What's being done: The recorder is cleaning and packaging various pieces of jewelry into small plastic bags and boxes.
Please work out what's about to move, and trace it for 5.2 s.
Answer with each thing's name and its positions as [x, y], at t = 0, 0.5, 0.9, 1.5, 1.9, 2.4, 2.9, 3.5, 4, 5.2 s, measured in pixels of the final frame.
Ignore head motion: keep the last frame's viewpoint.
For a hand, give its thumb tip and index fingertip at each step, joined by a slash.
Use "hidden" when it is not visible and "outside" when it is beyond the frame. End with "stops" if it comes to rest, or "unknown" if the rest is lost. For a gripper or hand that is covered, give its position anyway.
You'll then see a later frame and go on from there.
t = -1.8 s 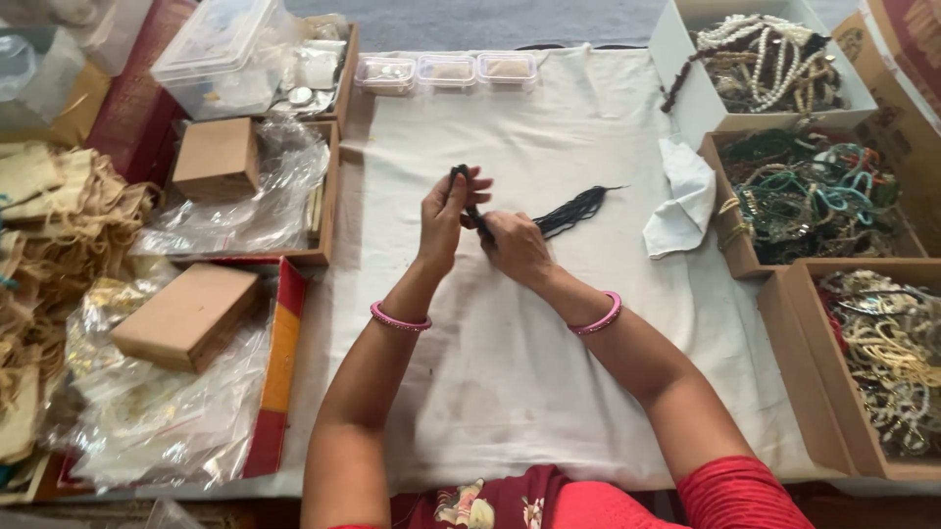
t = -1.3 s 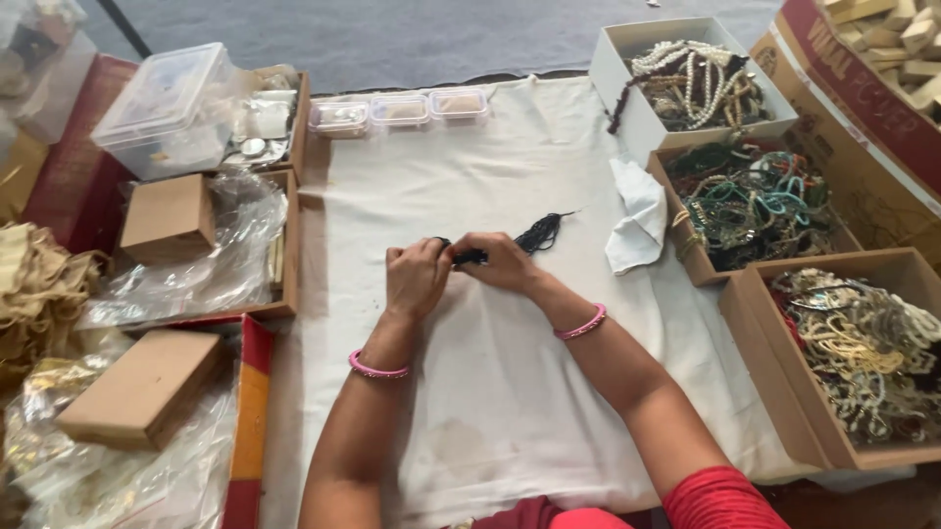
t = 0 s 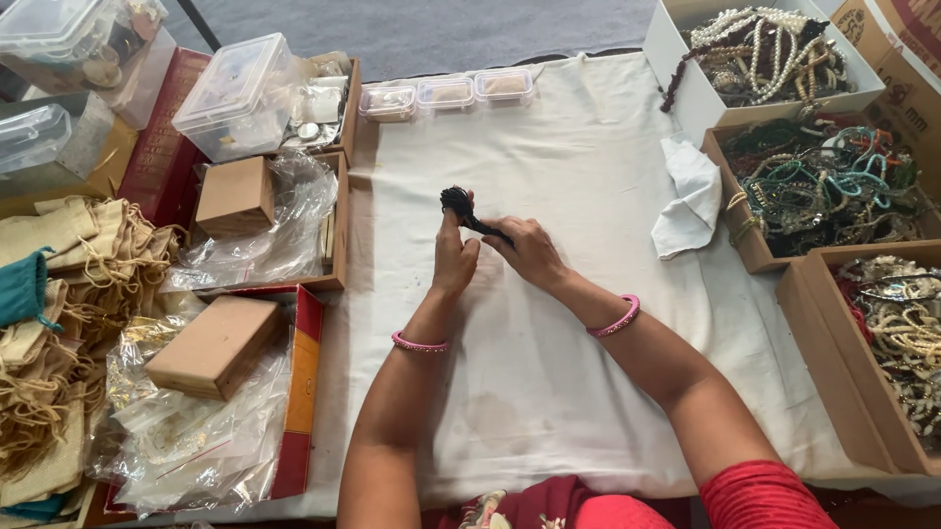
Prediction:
black multi-strand bead necklace: [468, 213] [474, 225] [494, 231] [490, 249] [489, 251] [487, 243] [488, 242] [478, 243] [483, 242] [491, 241]
left hand: [469, 242]/[461, 189] [485, 238]/[467, 218] [496, 245]/[488, 231] [488, 256]/[492, 232] [487, 264]/[488, 239] [480, 242]/[483, 233] [480, 239]/[491, 231] [475, 235]/[474, 229] [480, 237]/[478, 232] [484, 234]/[475, 230]
right hand: [485, 239]/[482, 222] [489, 242]/[487, 229] [493, 240]/[494, 224] [487, 272]/[484, 228] [485, 267]/[487, 239] [513, 224]/[514, 216] [500, 237]/[494, 233] [489, 243]/[490, 216] [499, 245]/[502, 220] [507, 245]/[516, 221]

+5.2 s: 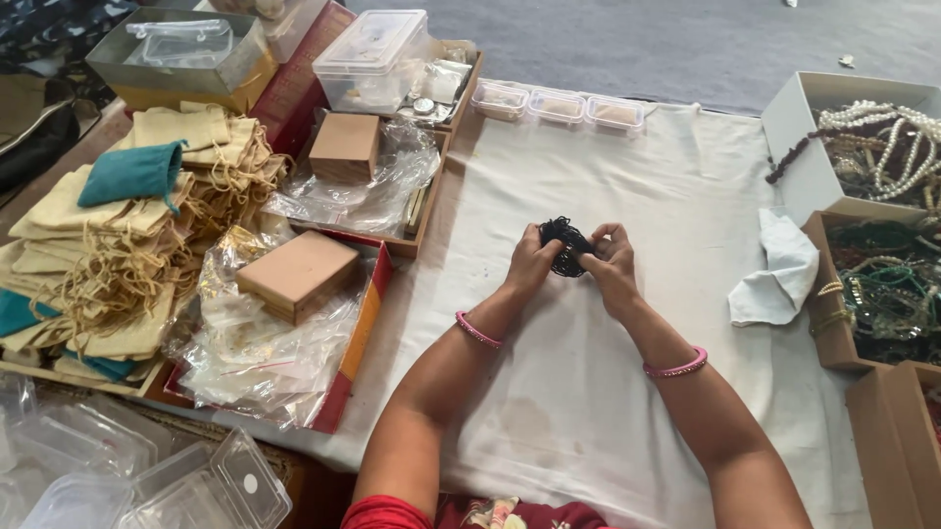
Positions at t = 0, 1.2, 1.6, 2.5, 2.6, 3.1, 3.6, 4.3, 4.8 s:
black multi-strand bead necklace: [565, 247] [567, 255] [580, 261] [570, 261] [574, 259] [576, 262] [583, 265] [580, 252] [567, 259]
small clear plastic bag: hidden hidden hidden hidden hidden [275, 221] [551, 189] [546, 218] [538, 213]
left hand: [559, 239]/[551, 233] [561, 241]/[575, 241] [598, 271]/[581, 257] [526, 232]/[513, 202] [409, 173]/[409, 169] [244, 211]/[230, 217] [516, 170]/[524, 171] [528, 216]/[517, 215] [539, 243]/[543, 232]
right hand: [581, 254]/[596, 234] [576, 260]/[569, 236] [597, 264]/[585, 237] [577, 229]/[565, 219] [583, 226]/[574, 216] [583, 225]/[574, 217] [588, 234]/[582, 219] [559, 247]/[560, 235] [556, 258]/[554, 254]

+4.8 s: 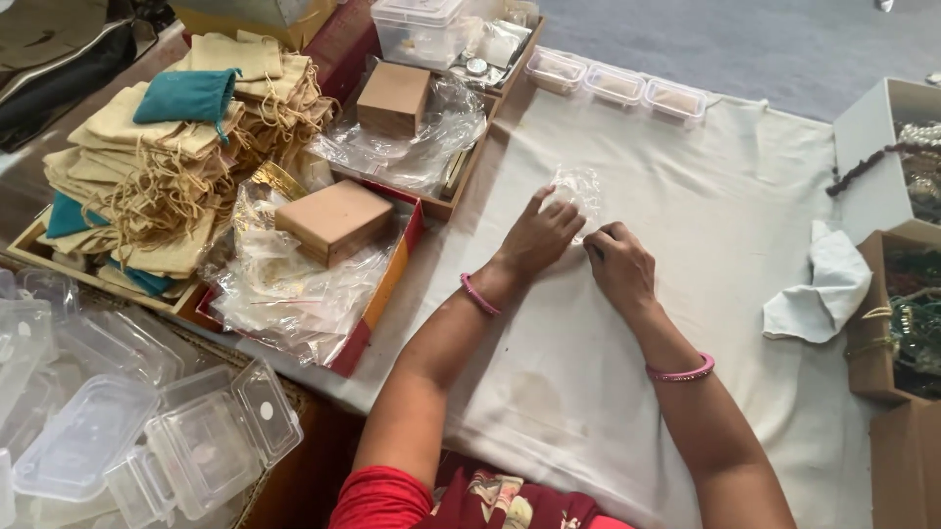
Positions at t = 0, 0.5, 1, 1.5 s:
black multi-strand bead necklace: [598, 250] [621, 232] [578, 258] [601, 251]
right hand: [587, 246]/[585, 242] [604, 224]/[635, 195] [562, 250]/[574, 238] [615, 211]/[596, 223]

